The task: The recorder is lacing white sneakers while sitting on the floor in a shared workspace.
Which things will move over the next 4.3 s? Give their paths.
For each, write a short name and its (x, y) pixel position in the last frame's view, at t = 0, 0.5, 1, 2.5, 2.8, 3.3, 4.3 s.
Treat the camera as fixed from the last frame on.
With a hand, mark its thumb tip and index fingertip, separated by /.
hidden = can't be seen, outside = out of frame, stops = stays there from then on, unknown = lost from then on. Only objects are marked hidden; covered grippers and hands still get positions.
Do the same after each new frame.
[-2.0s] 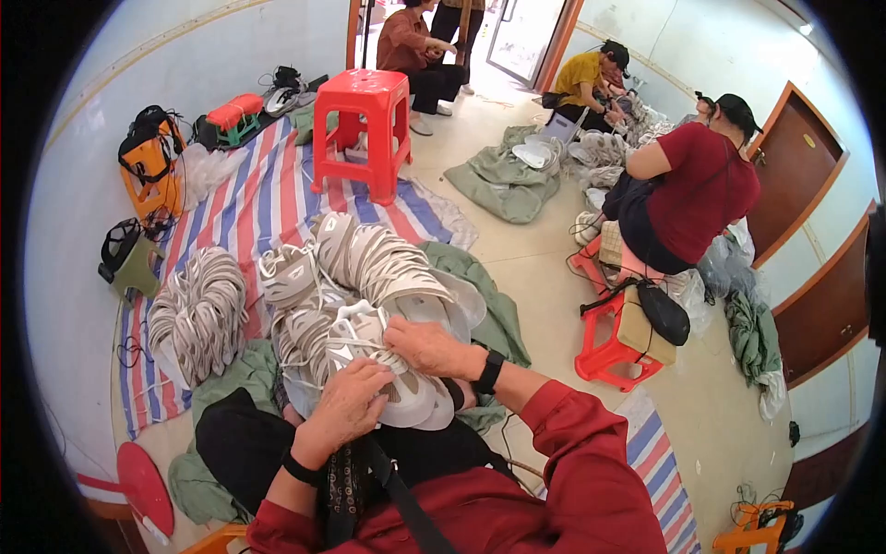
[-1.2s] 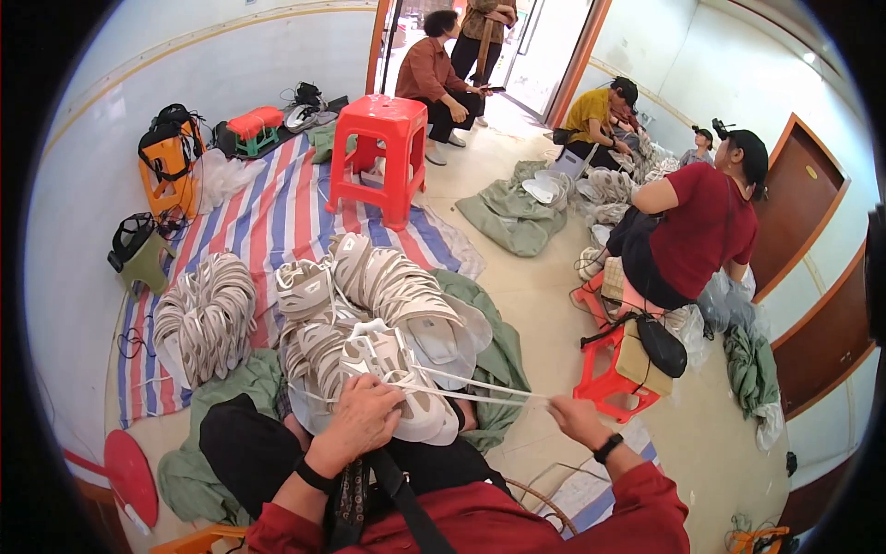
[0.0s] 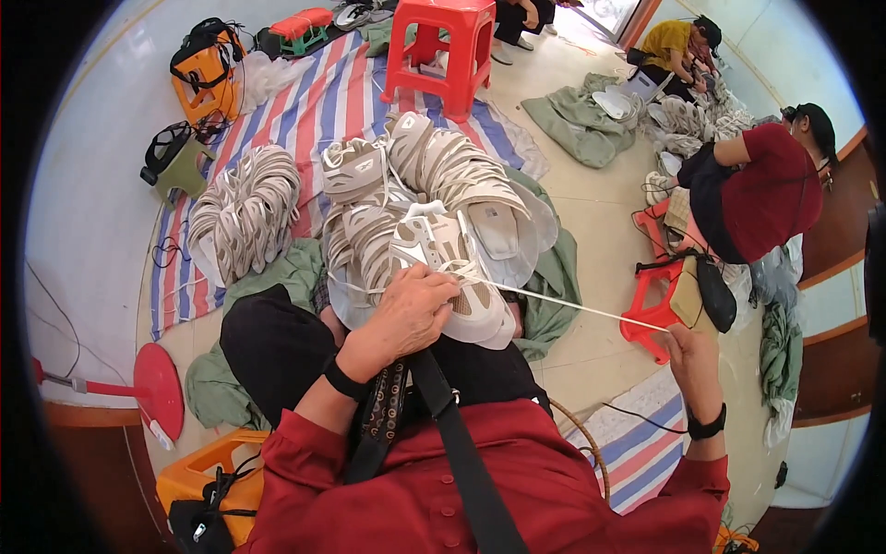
white shoelace: (519, 291) (443, 276) stops
left hand: (443, 309)/(455, 294) (424, 300)/(443, 281) outside (356, 547)/(432, 543) (405, 267)/(405, 252) (419, 289)/(420, 272) (423, 295)/(417, 282)
right hand: (666, 333)/(670, 339) (567, 272)/(571, 251) (448, 232)/(446, 216) (439, 244)/(441, 223) (458, 236)/(458, 212) (479, 280)/(480, 270) (467, 264)/(462, 256)

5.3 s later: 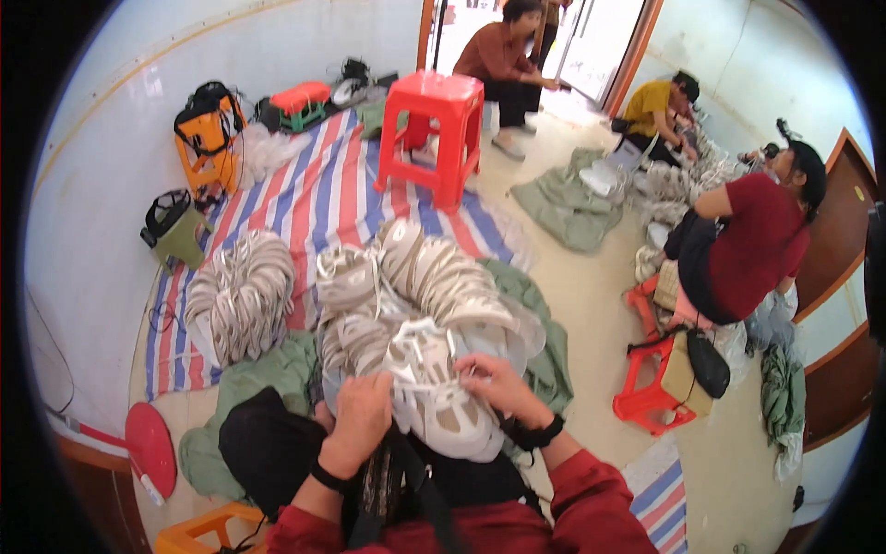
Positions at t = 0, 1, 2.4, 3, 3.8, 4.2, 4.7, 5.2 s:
white shoelace: (432, 389) (426, 376) (449, 372) (437, 368) (442, 381) stops
left hand: (386, 392)/(388, 385) (322, 375)/(319, 367) (381, 396)/(386, 406) (434, 496)/(427, 491) (408, 385)/(408, 365) (404, 386)/(401, 374) (406, 391)/(407, 377) (390, 391)/(386, 383)
right hand: (463, 382)/(458, 370) (481, 348)/(479, 344) (477, 365)/(477, 364) (470, 364)/(470, 362) (473, 371)/(473, 371) (484, 360)/(484, 359) (506, 352)/(504, 343) (538, 354)/(536, 355)

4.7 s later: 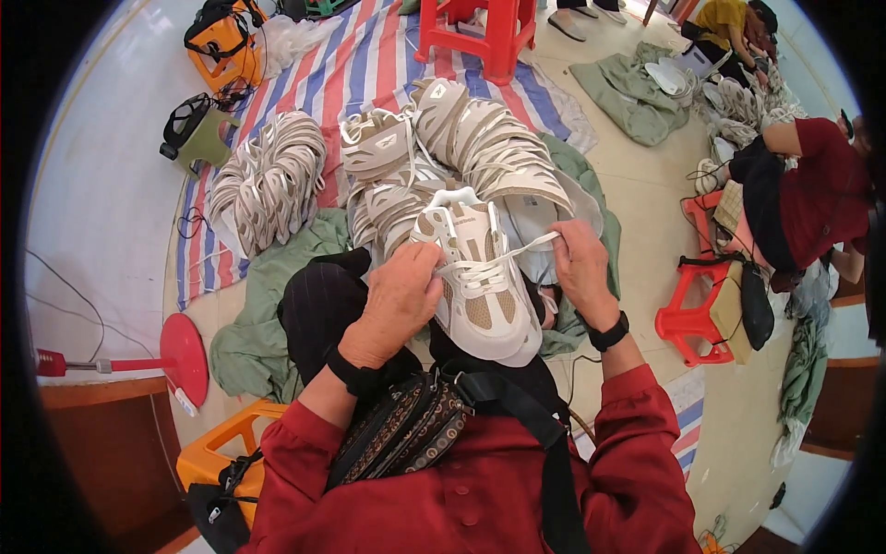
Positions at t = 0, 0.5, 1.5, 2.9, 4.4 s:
white shoelace: (485, 266) (486, 264) (476, 262) (442, 261) (474, 268)
left hand: (435, 278)/(437, 261) (415, 277)/(412, 268) (237, 279)/(234, 280) (170, 352)/(171, 357) (433, 254)/(439, 247)
right hand: (556, 241)/(555, 230) (590, 249)/(588, 251) (730, 342)/(732, 338) (515, 251)/(510, 245) (508, 250)/(505, 245)

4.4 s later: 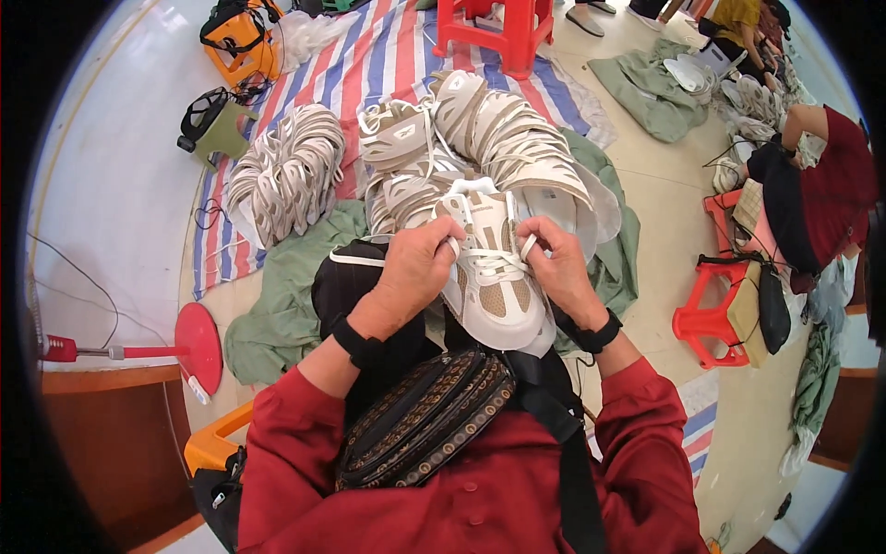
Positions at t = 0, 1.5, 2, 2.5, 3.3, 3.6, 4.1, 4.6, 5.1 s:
left hand: (449, 244)/(455, 237) (462, 253)/(477, 237) (465, 255)/(475, 238) (463, 256)/(470, 240) (465, 263)/(471, 249) (453, 258)/(464, 250) (447, 250)/(457, 252) (452, 259)/(458, 254) (459, 264)/(457, 262)
right hand: (525, 242)/(521, 236) (524, 246)/(518, 234) (551, 230)/(543, 222) (510, 238)/(503, 225) (499, 246)/(488, 240) (501, 246)/(498, 243) (503, 249)/(506, 243) stops

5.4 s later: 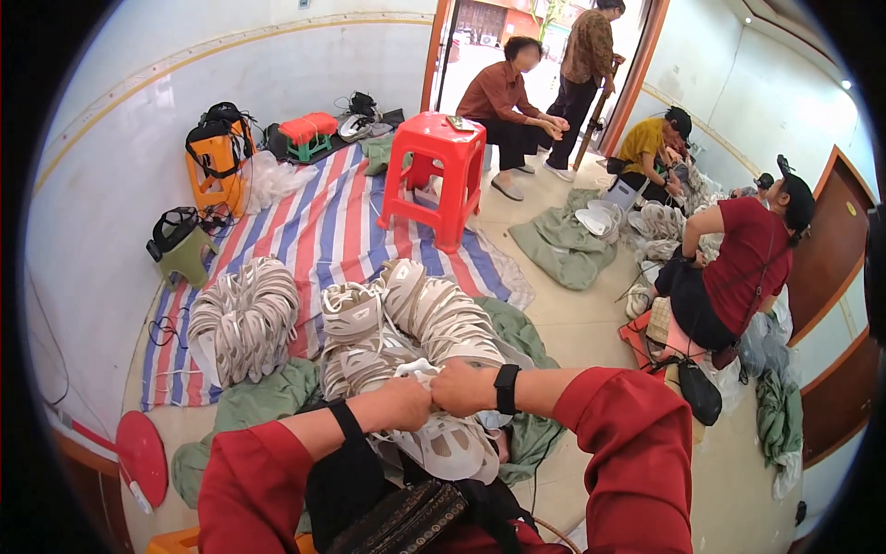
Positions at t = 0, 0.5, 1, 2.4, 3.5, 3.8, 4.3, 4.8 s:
white and beige sneaker upper: (440, 428) (437, 427) (434, 426) (421, 412) (419, 413) (419, 416) (427, 411) (434, 416)
left hand: (420, 415)/(410, 415) (415, 415)/(408, 410) (414, 403)/(409, 403) (463, 456)/(459, 450) (460, 455)/(455, 453) (462, 459)/(458, 455) (454, 472)/(466, 448) (474, 470)/(470, 466)
right hand: (449, 403)/(449, 399) (438, 403)/(442, 398) (423, 393)/(426, 393) (421, 385)/(426, 380) (423, 389)/(424, 383) (410, 392)/(415, 388) (253, 500)/(242, 488) (467, 430)/(465, 414)

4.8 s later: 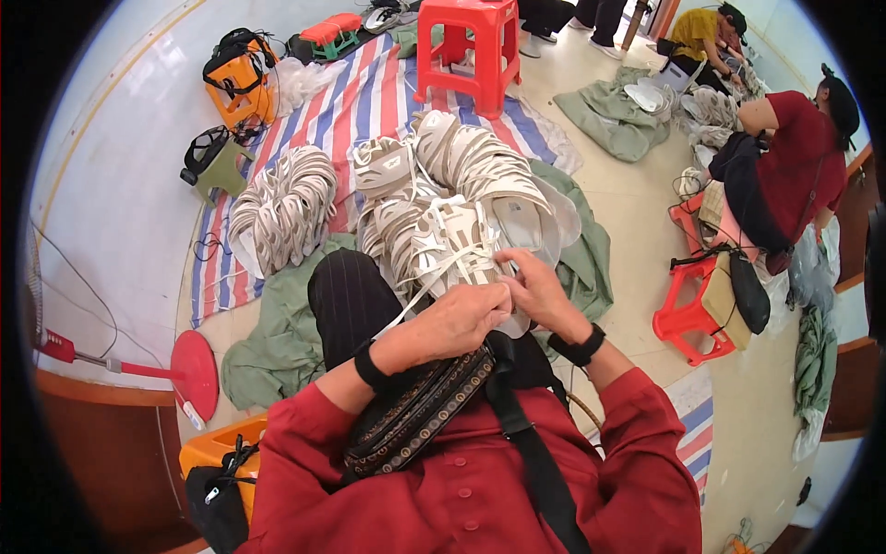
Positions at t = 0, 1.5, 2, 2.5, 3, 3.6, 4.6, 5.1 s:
white shoelace: (457, 259) (474, 250) (476, 246) (458, 247) (430, 247) (425, 246) (466, 241) (465, 242)
left hand: (503, 317)/(499, 312) (444, 237)/(442, 233) (432, 245)/(429, 242) (372, 255)/(373, 250) (303, 261)/(301, 260) (274, 266)/(275, 264) (450, 254)/(446, 246) (444, 249)/(440, 240)
right hand: (501, 278)/(500, 260) (505, 242)/(506, 240) (547, 224)/(539, 220) (535, 219)/(532, 242) (495, 232)/(487, 242) (492, 240)/(489, 245) (479, 235)/(477, 230) (477, 232)/(475, 234)

